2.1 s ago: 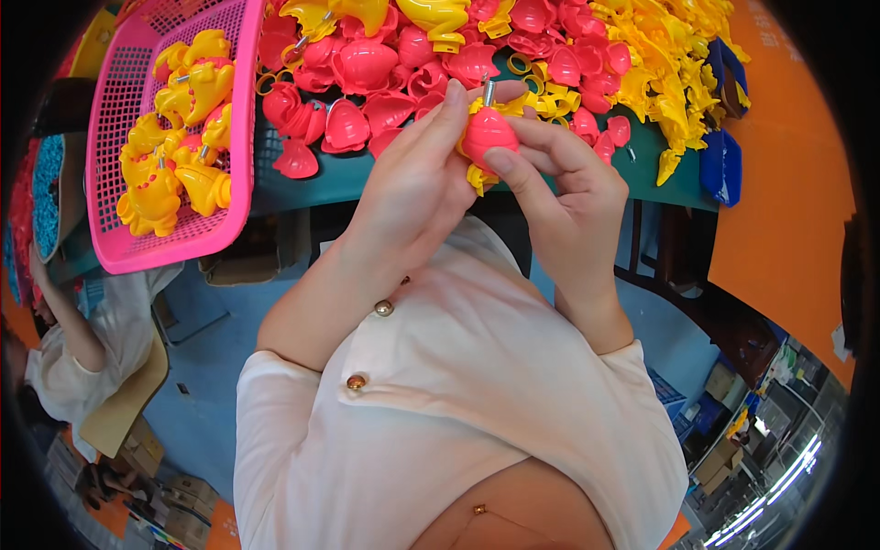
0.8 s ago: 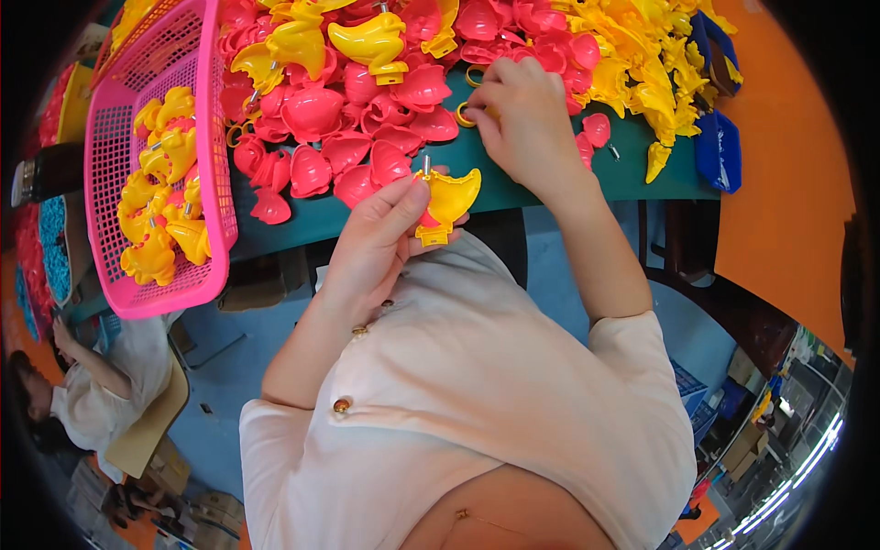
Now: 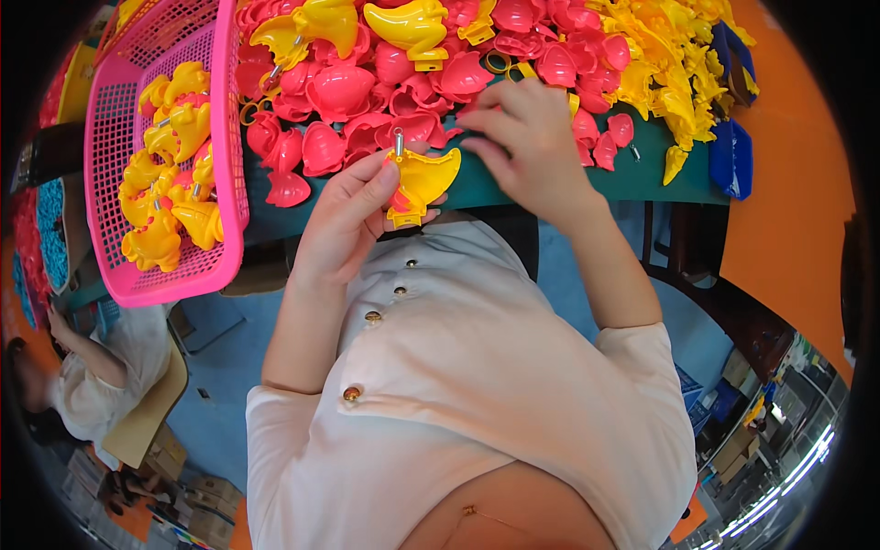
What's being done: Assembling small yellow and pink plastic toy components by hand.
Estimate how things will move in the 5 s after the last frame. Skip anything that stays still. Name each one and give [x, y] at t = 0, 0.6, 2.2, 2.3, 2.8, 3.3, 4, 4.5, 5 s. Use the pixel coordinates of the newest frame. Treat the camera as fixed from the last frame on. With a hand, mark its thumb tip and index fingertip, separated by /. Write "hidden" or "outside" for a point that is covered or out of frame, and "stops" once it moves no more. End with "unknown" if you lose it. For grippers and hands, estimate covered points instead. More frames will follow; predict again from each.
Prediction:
yellow toy half with metal pin: [421, 183] [454, 191] [500, 182] [499, 180] [497, 202] [505, 185] [491, 220] [473, 192] [491, 207]
pink belly shell: [396, 192] [436, 198] [473, 185] [469, 183] [468, 201] [475, 196] [487, 180] [490, 198] [514, 216]
small pink spine strip: hidden [477, 151] [509, 153] [504, 147] [508, 162] [507, 144] [514, 139] hidden hidden
plain yellow toy half: hidden hidden [675, 85] [638, 122] [548, 178] [590, 188] [549, 193] [521, 197] [547, 205]
left hand: [386, 161]/[421, 150] [438, 168]/[460, 160] [463, 166]/[492, 161] [452, 165]/[486, 154] [433, 170]/[494, 165] [467, 179]/[492, 154] [487, 172]/[500, 139] [520, 233]/[501, 145] [524, 270]/[512, 148]
right hand: [477, 137]/[476, 122] [480, 168]/[481, 140] [683, 77]/[691, 74] [656, 111]/[656, 96] [552, 263]/[548, 108] [558, 290]/[600, 123] [513, 266]/[559, 140] [495, 279]/[521, 168] [541, 259]/[538, 142]

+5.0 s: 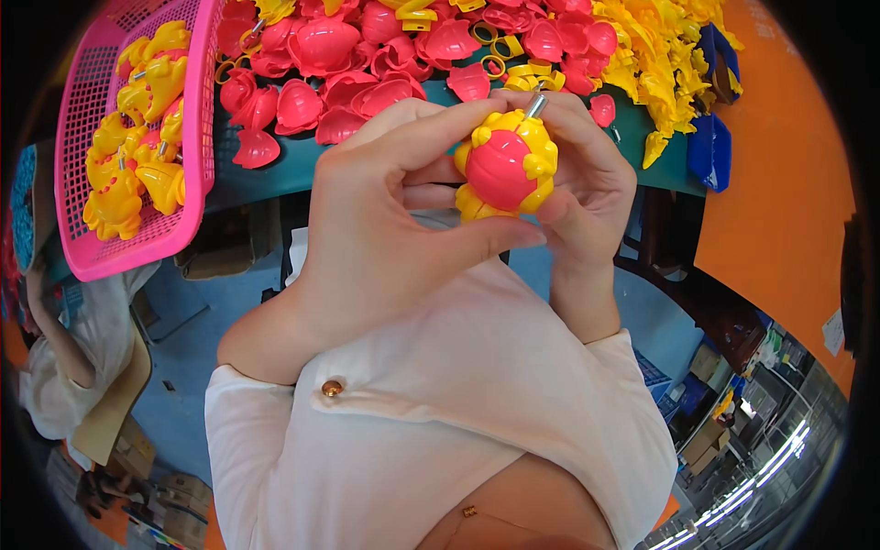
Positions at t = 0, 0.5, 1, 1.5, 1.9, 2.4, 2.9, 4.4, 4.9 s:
yellow toy half with metal pin: [476, 158] [469, 183] [394, 187] [427, 173] [438, 171] [436, 192] [91, 182] hidden hidden
pink belly shell: [500, 168] [491, 145] hidden hidden hidden hidden hidden hidden hidden
plain yellow toy half: [536, 158] [501, 188] [411, 183] [443, 170] [450, 166] [444, 184] [108, 176] hidden hidden
yellow plastic ring: [533, 139] [533, 139] [532, 131] [498, 156] [462, 167] [456, 184] [179, 163] hidden hidden
yellow toy half with metal pin: [413, 10] [413, 10] [413, 10] [413, 10] [413, 10] [413, 10] [413, 10] [387, 140] [404, 124]
pink belly shell: hidden hidden hidden hidden hidden hidden hidden [450, 54] [504, 110]
left hand: [509, 229]/[500, 99] [476, 197]/[499, 122] [447, 190]/[438, 184] [469, 183]/[448, 161] [451, 183]/[441, 158] [462, 206]/[448, 183] [182, 90]/[143, 98] [322, 85]/[408, 84] [345, 72]/[424, 63]
right hand: [532, 212]/[528, 96] [514, 166]/[458, 135] [529, 123]/[535, 113] [484, 191]/[483, 132] [450, 196]/[462, 152] [458, 212]/[452, 173] [575, 117]/[574, 86] [460, 34]/[449, 16] [517, 101]/[505, 113]

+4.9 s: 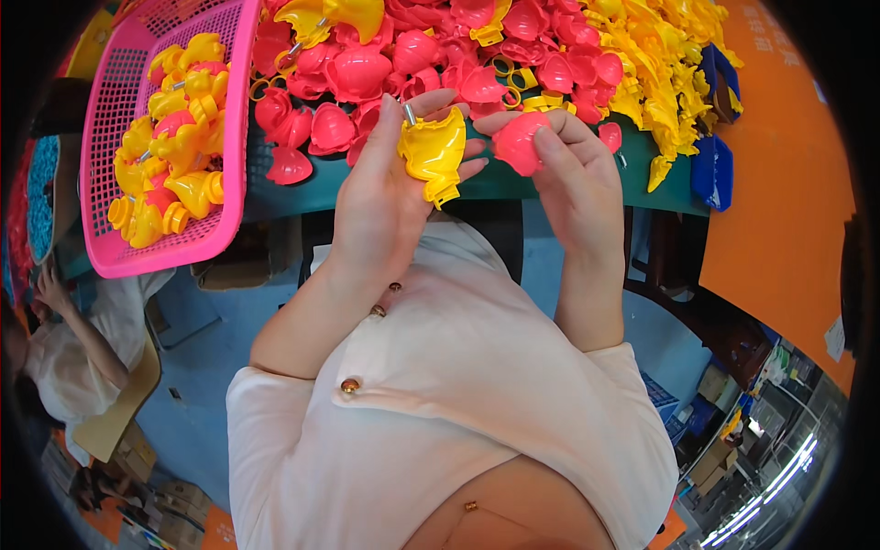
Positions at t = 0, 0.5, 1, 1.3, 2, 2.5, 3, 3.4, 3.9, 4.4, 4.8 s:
yellow toy half with metal pin: [433, 151] [446, 159] [457, 149] [465, 150] [506, 169] [498, 190] [491, 180] [481, 180] [489, 165] [508, 172] [519, 183]
pink belly shell: [521, 142] [467, 157] [457, 158] [458, 165] [485, 189] [465, 187] [461, 180] [453, 184] [462, 169] [486, 167] [491, 176]
small pink spine strip: hidden hidden hidden hidden hidden hidden hidden hidden [533, 46] [516, 138] [520, 155]
left hand: [381, 101]/[450, 95] [411, 111]/[468, 98] [415, 109]/[475, 99] [419, 110]/[483, 108] [477, 168]/[485, 153] [454, 164]/[483, 175] [453, 164]/[472, 163] [449, 165]/[463, 159] [455, 150]/[476, 145] [481, 147]/[494, 144] [488, 156]/[501, 157]
right hand: [533, 134]/[521, 144] [471, 177]/[475, 151] [464, 172]/[467, 170] [455, 183]/[467, 179] [488, 209]/[497, 201] [619, 152]/[625, 146] [533, 113]/[541, 104] [524, 82]/[532, 76] [537, 61]/[541, 55] [520, 150]/[522, 132] [529, 171]/[525, 155]

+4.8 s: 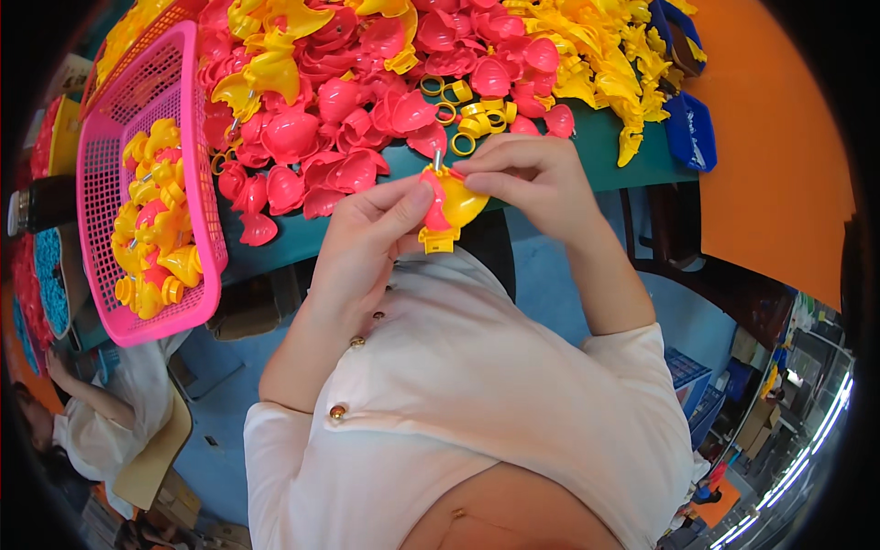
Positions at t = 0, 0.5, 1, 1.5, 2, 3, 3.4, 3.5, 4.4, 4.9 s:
yellow toy half with metal pin: [455, 205] [476, 225] [467, 200] [473, 207] [461, 204] [466, 217] [449, 196] [446, 190] [440, 156] [419, 172]
pink belly shell: [433, 202] [460, 222] [440, 200] [445, 206] [434, 205] [429, 217] [413, 200] [407, 194] [421, 161] [424, 166]
small pink spine strip: [459, 173] [483, 195] [479, 172] [485, 180] [471, 177] [481, 183] [460, 159] [457, 152] [439, 115] hidden
plain yellow toy half: hidden hidden hidden hidden [580, 81] [473, 156] [479, 155] [481, 155] [499, 151] [458, 167]
left hand: [421, 185]/[443, 179] [456, 203]/[470, 196] [423, 183]/[452, 180] [431, 186]/[463, 189] [418, 185]/[453, 184] [396, 186]/[452, 177] [382, 178]/[430, 163] [378, 175]/[427, 159] [400, 148]/[420, 128] [419, 159]/[418, 125]
right hand: [472, 187]/[464, 172] [491, 204]/[488, 193] [585, 91]/[589, 76] [593, 84]/[603, 73] [564, 94]/[591, 58] [486, 207]/[464, 137] [456, 218]/[432, 148] [459, 214]/[433, 142] [477, 239]/[496, 100] [457, 238]/[454, 121]

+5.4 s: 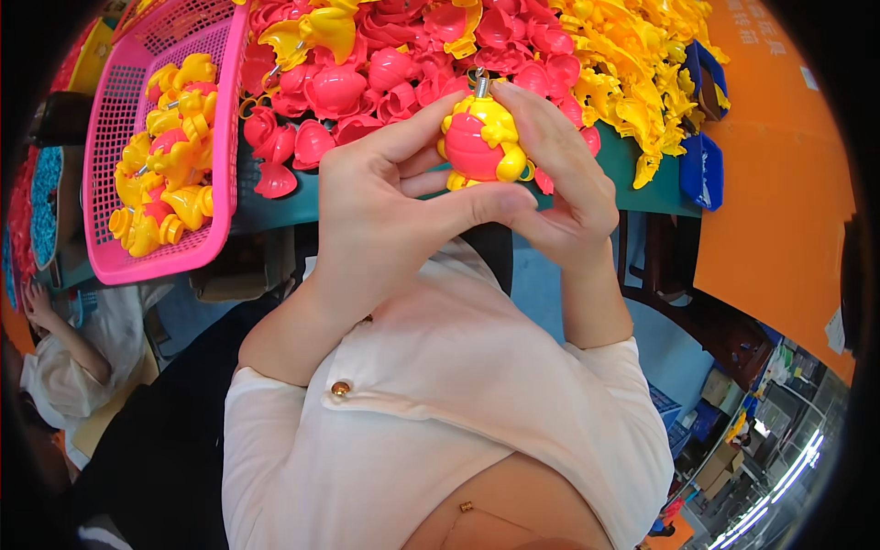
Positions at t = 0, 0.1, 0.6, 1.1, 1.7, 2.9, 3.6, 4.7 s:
yellow toy half with metal pin: [458, 142] [455, 145] [467, 166] [454, 164] [466, 192] [360, 191] [437, 188] [439, 201]
pink belly shell: [472, 148] [469, 150] [482, 171] [463, 170] [481, 188] hidden hidden hidden
plain yellow toy half: [503, 137] [504, 139] [520, 161] [499, 164] [514, 179] [374, 184] [448, 181] [444, 193]
yellow plastic ring: hidden hidden hidden hidden hidden [518, 164] [459, 177] [462, 191]
left hand: [506, 182]/[476, 99] [499, 187]/[470, 95] [490, 213]/[482, 113] [488, 205]/[470, 117] [498, 242]/[487, 117] [430, 197]/[412, 192] [480, 220]/[460, 189] [465, 220]/[455, 195]
right hand: [477, 209]/[505, 114] [490, 205]/[521, 107] [531, 194]/[523, 99] [476, 239]/[501, 129] [488, 250]/[516, 144] [489, 162]/[491, 155] [468, 193]/[450, 150] [472, 210]/[466, 167]

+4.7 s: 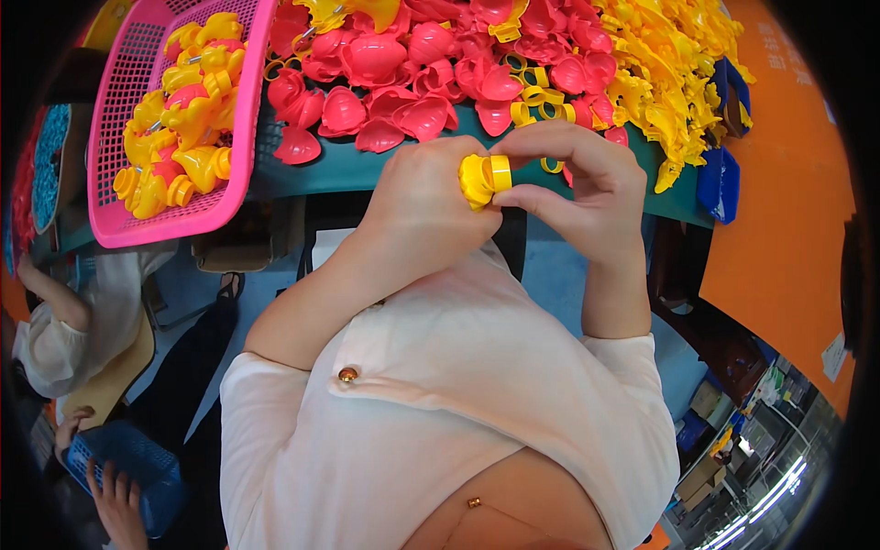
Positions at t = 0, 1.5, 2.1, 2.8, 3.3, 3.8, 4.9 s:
yellow toy half with metal pin: [472, 181] [163, 162] stops
plain yellow toy half: [477, 173] [172, 141] stops
yellow plastic ring: [500, 173] [188, 157] stops
yellow toy half with metal pin: [375, 8] outside [318, 35] [384, 138] [422, 115] [458, 142] [492, 128]
pink belly shell: hidden hidden hidden [439, 120] [523, 137] [502, 150] [472, 143]
left hand: [497, 203]/[488, 177] [408, 103]/[390, 60] [390, 90]/[388, 75] [327, 105]/[396, 97] [375, 80]/[431, 71] [427, 96]/[480, 91] [470, 120]/[500, 108]
right hand: [507, 194]/[508, 149] outside [328, 48]/[330, 17] [456, 148]/[442, 133] [521, 156]/[526, 143] [509, 172]/[500, 138] [478, 171]/[490, 141]

